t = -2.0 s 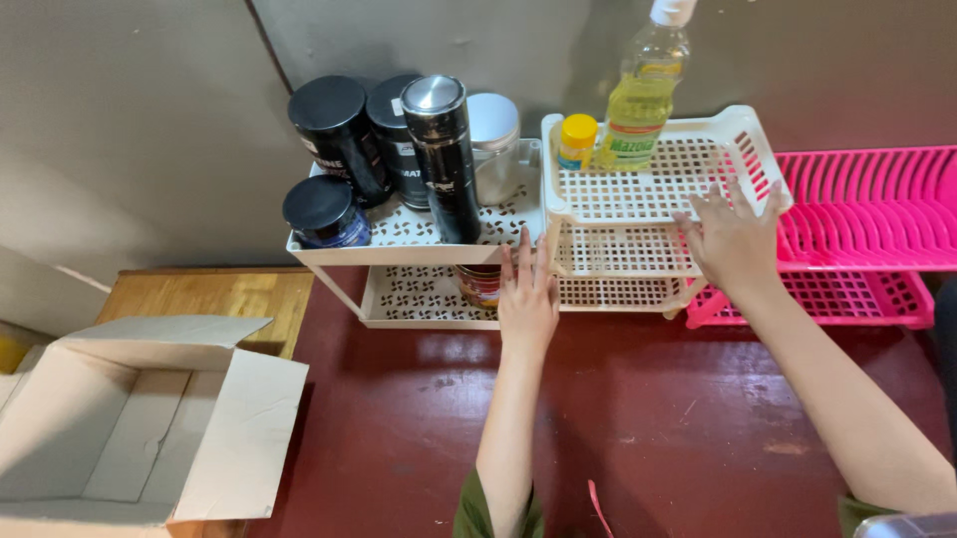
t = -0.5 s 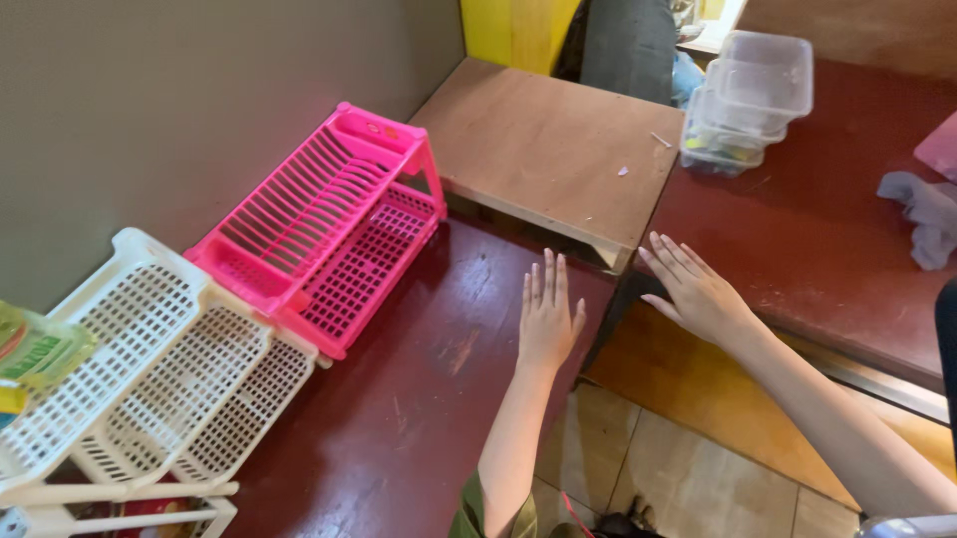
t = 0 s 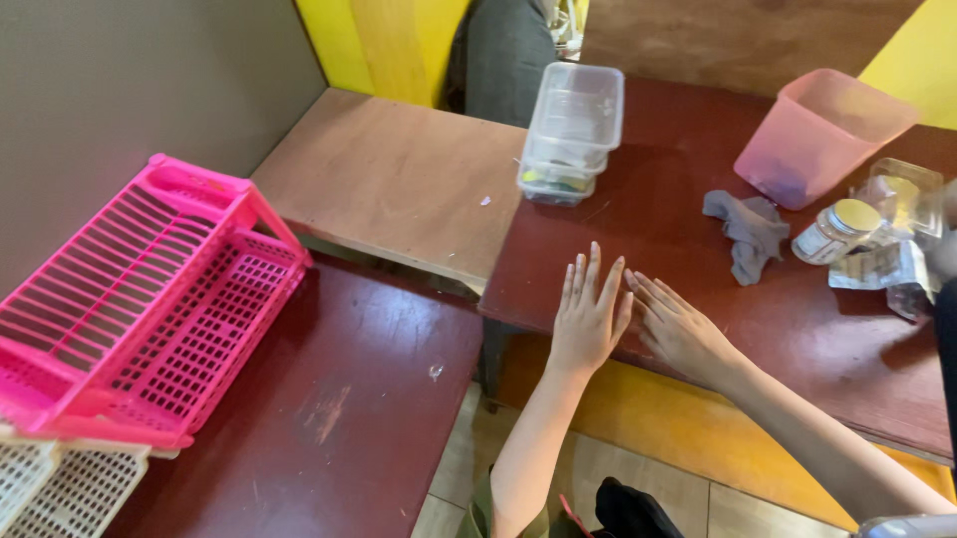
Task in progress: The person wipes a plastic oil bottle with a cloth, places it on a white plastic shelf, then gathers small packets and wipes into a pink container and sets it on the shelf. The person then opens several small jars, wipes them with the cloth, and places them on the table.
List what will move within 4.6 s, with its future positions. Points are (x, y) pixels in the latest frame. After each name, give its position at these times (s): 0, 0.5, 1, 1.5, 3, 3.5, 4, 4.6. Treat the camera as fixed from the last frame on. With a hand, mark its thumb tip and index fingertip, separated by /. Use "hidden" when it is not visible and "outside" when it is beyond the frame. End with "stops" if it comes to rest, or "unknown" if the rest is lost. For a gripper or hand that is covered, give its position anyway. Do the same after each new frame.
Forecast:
pink plastic container: (819, 138) (819, 138) (819, 138) (812, 141) (764, 204) (750, 208) (757, 220) (746, 228)
grey cloth: (748, 230) (748, 230) (662, 229) (616, 225) stops
small jar with red and white label: (834, 233) (834, 233) (834, 233) (835, 234) (808, 193) stops
large foil packets: (879, 269) (879, 269) (879, 269) (879, 269) (879, 269) (876, 259) (955, 125) (778, 189)
left hand: (629, 297)/(617, 258) (635, 241)/(634, 212) (717, 232)/(727, 198) (806, 188)/(812, 150) (735, 260)/(719, 189) (729, 234)/(711, 208) (697, 209)/(715, 189) (688, 201)/(719, 180)
right hand: (631, 330)/(624, 286) (715, 297)/(724, 256) (707, 266)/(720, 237) (801, 246)/(875, 219) (859, 264)/(867, 242) (892, 298)/(898, 250) outside (801, 247)/(818, 188)

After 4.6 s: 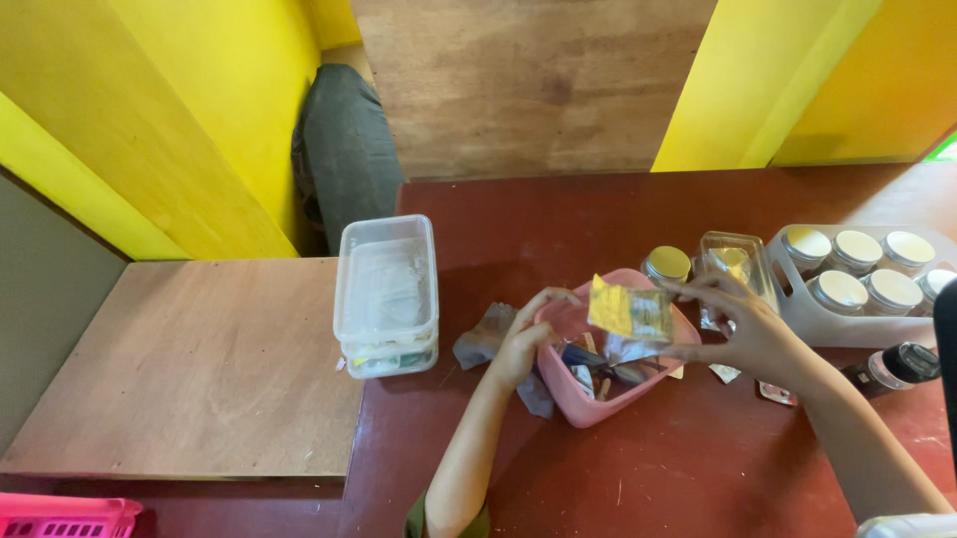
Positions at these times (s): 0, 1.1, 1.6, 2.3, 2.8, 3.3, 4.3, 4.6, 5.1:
pink plastic container: (613, 356) (615, 351) (612, 348) (611, 349) (613, 351) (612, 350) (621, 350) (624, 346) (633, 341)
large foil packets: (630, 317) (599, 325) stops
small silver blister pack: hidden hidden (725, 312) (671, 319) (612, 320) stops
tiny white sachet: (725, 371) (725, 371) (725, 371) (725, 371) (725, 371) (729, 374) (733, 330) (727, 303) (741, 309)
left hand: (549, 335)/(574, 303) (551, 341)/(585, 308) (549, 340)/(584, 307) (550, 341)/(582, 307) (552, 341)/(582, 308) (548, 337)/(581, 306) (561, 322)/(589, 299) (564, 313)/(594, 295) (578, 304)/(608, 289)
right hand: (672, 363)/(671, 289) (686, 372)/(678, 346) (775, 318)/(717, 301) (699, 355)/(699, 310) (689, 318)/(696, 280) (723, 387)/(750, 370) (751, 338)/(750, 326) (758, 319)/(762, 298) (749, 314)/(758, 313)

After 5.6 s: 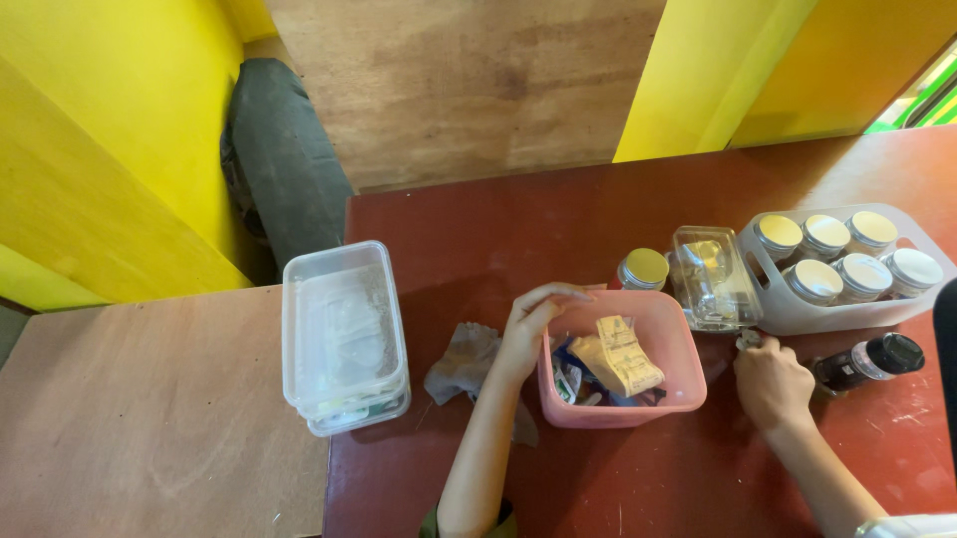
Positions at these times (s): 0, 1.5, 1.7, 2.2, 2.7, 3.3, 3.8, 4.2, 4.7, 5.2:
pink plastic container: (619, 359) (696, 386) (718, 377) (771, 427) (743, 408) (740, 404) (758, 440) (749, 493) outside outside
grey cloth: (465, 363) (465, 363) (465, 363) (465, 363) (464, 374) (542, 382) (544, 395) stops
red and silver blister pack: (749, 344) (757, 410) stops
left hand: (558, 307)/(580, 301) (594, 289)/(605, 271) (557, 292)/(558, 277) (596, 328)/(591, 297) (508, 403)/(513, 344) (574, 416)/(569, 369) outside/(651, 395) outside/(627, 442) outside outside
right hand: (747, 361)/(758, 366) (700, 342)/(699, 305) (769, 335)/(750, 305) (789, 364)/(768, 338) (759, 348)/(738, 322) (745, 348)/(729, 328) (749, 369)/(731, 351) (735, 411)/(719, 389) outside/(635, 452) outside

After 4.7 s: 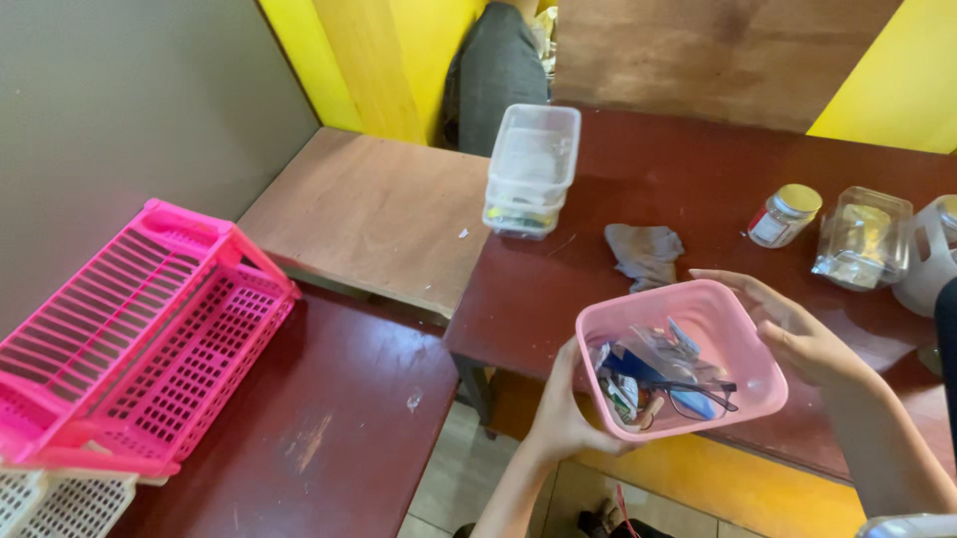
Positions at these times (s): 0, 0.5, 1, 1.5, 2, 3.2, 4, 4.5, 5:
pink plastic container: (677, 362) (428, 479) outside outside outside outside outside outside outside
left hand: (638, 446)/(598, 333) (492, 499)/(447, 379) (335, 526)/(321, 448) outside/(290, 516) outside outside outside outside outside
right hand: (761, 332)/(703, 281) (592, 466)/(534, 318) (437, 478)/(374, 378) (378, 522)/(296, 445) (316, 521)/(236, 468) outside outside outside outside

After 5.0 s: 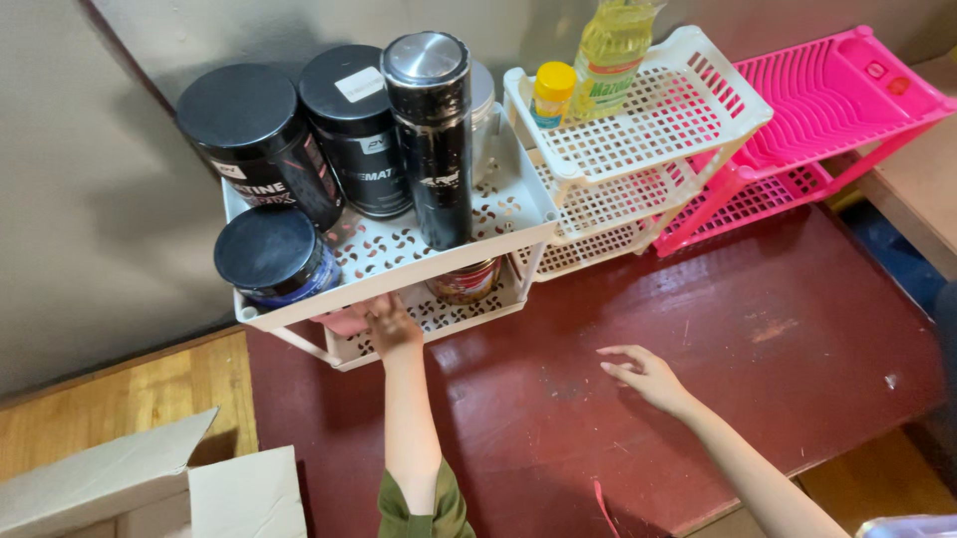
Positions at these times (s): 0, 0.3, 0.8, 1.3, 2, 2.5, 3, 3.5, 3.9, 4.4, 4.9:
left hand: (402, 310)/(387, 282) (435, 325)/(413, 289) (553, 368)/(530, 338) (723, 401)/(719, 351) outside outside outside outside outside outside outside
right hand: (608, 369)/(603, 354) (631, 376)/(628, 361) (726, 386)/(741, 336) outside outside outside outside outside outside outside outside

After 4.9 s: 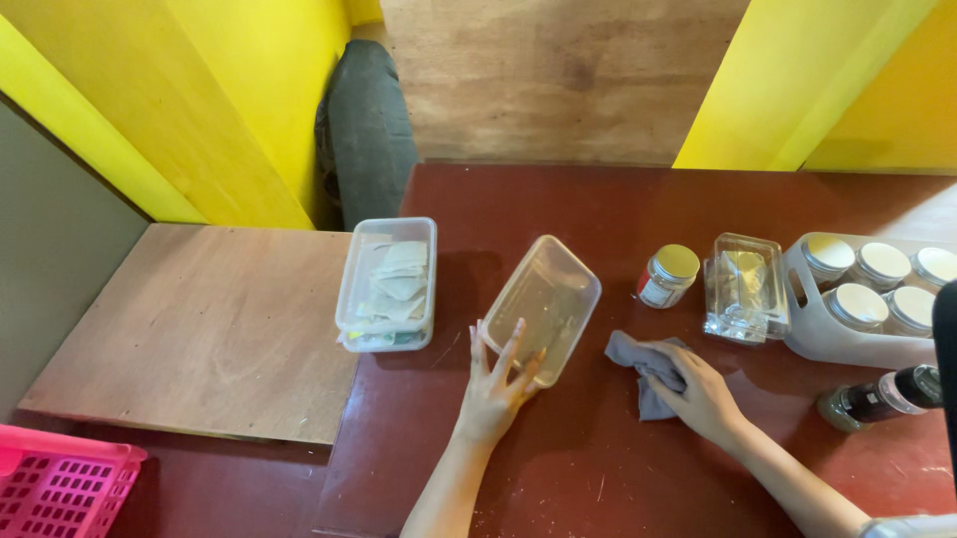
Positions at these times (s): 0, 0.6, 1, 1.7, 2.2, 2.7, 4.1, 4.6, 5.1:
grey cloth: (649, 369) (593, 355) (574, 349) (624, 369) (619, 340) stops
small jar with red and white label: (667, 276) (667, 276) (667, 276) (667, 276) (609, 310) (569, 339) (569, 343) (563, 341) (561, 357)
empty clear plastic tub: (541, 311) (440, 262) (374, 256) (485, 203) (500, 190) stops
clear tub of white packets: (387, 276) (387, 276) (387, 276) (472, 238) (484, 222) stops
clear tub of green and yellow packets: (386, 338) (386, 338) (386, 338) (459, 272) (463, 253) stops
left hand: (540, 384)/(540, 351) (486, 339)/(454, 312) (433, 330)/(332, 293) (482, 291)/(423, 211) (582, 351)/(540, 291) (583, 370)/(576, 317) (589, 366)/(565, 329) (578, 373)/(572, 330) (569, 396)/(574, 357)
right hand: (649, 379)/(647, 343) (601, 376)/(605, 340) (597, 374)/(600, 338) (654, 366)/(647, 359) (599, 296)/(623, 278) (563, 333)/(578, 311) (559, 324)/(580, 319) (558, 328)/(577, 323) (559, 358)/(559, 327)

